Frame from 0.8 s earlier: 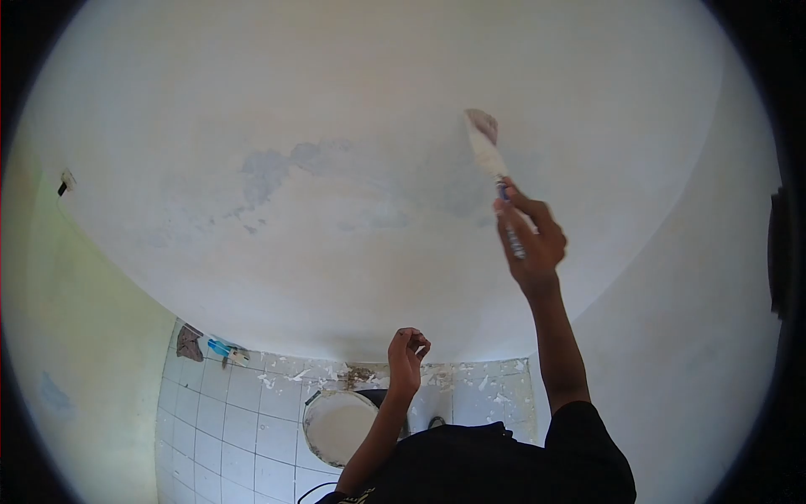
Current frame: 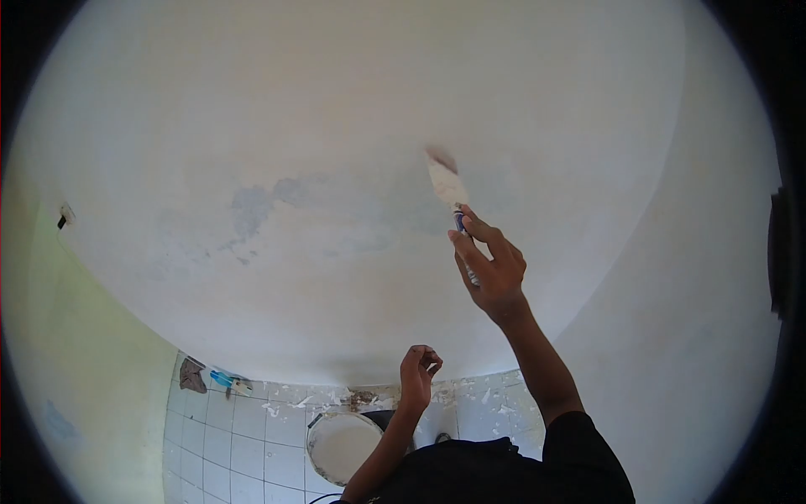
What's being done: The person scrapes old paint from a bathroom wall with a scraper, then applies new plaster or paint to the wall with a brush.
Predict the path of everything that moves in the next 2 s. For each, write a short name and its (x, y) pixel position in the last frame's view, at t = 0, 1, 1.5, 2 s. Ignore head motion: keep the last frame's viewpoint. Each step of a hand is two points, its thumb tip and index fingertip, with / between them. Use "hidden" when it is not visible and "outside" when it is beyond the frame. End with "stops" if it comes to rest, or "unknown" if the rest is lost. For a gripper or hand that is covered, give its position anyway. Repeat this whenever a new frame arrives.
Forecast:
paint brush with blue-white handle: (455, 198) (395, 243) (398, 230) (438, 206)
left hand: (420, 349)/(427, 353) (405, 348)/(412, 351) (404, 350)/(410, 352) (399, 351)/(408, 353)
right hand: (454, 243)/(452, 232) (412, 275)/(404, 265) (409, 264)/(405, 260) (446, 241)/(442, 237)

